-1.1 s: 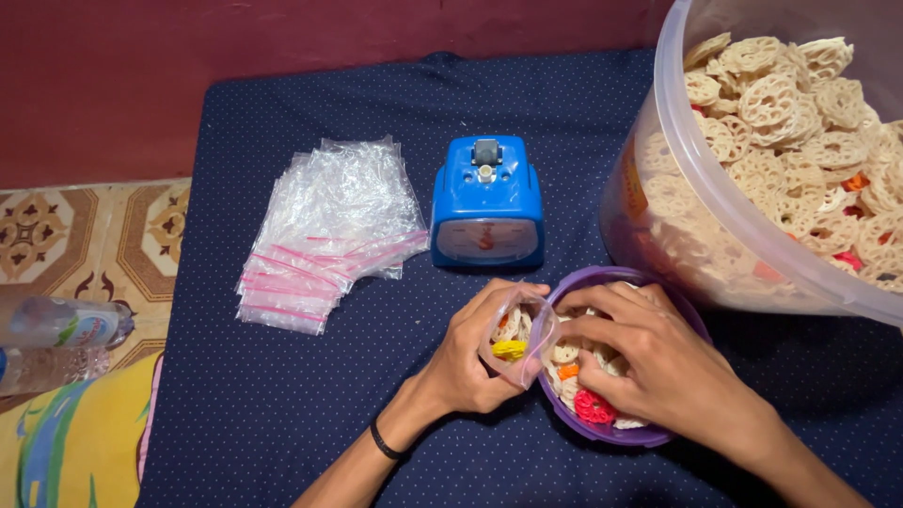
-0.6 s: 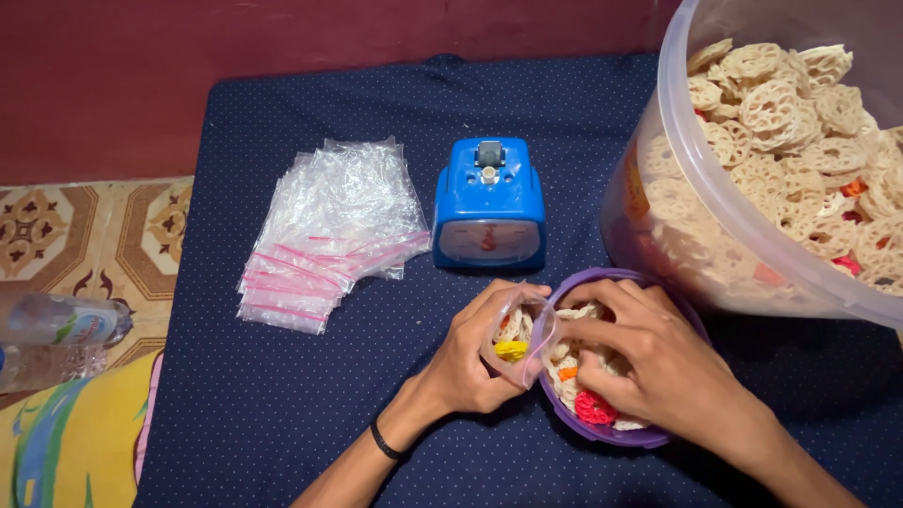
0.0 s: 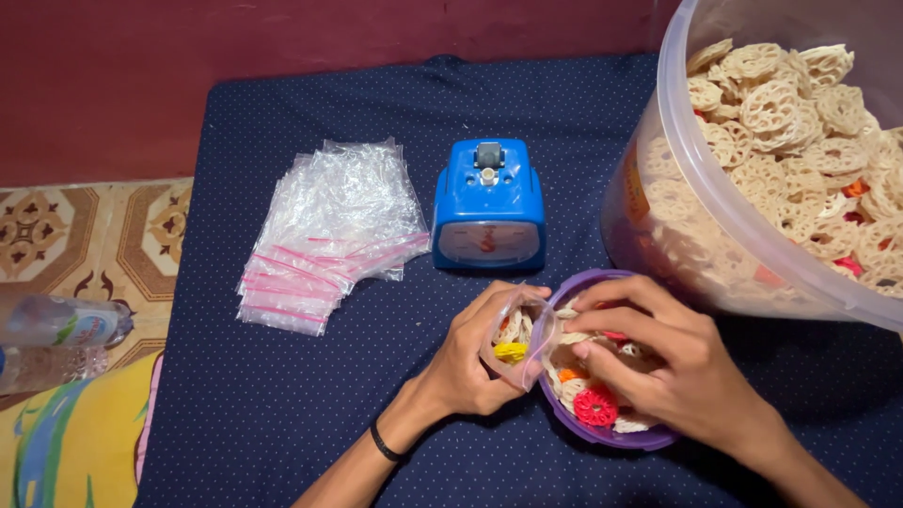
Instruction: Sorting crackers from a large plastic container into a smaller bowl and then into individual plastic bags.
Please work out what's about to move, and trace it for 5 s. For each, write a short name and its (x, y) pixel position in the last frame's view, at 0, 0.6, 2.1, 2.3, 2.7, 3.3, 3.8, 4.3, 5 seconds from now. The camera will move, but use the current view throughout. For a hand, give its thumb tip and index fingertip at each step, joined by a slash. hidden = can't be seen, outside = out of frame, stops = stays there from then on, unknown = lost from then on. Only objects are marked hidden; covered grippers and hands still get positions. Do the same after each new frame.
cream lattice cracker: (570, 337) (520, 339) hidden hidden hidden hidden hidden hidden hidden
right hand: (578, 348)/(570, 326) (553, 353)/(536, 330) (546, 366)/(525, 354) (548, 372)/(518, 355) (554, 379)/(512, 368) (631, 349)/(599, 338) (601, 372)/(579, 344) (593, 344)/(580, 327) (548, 386)/(515, 357)

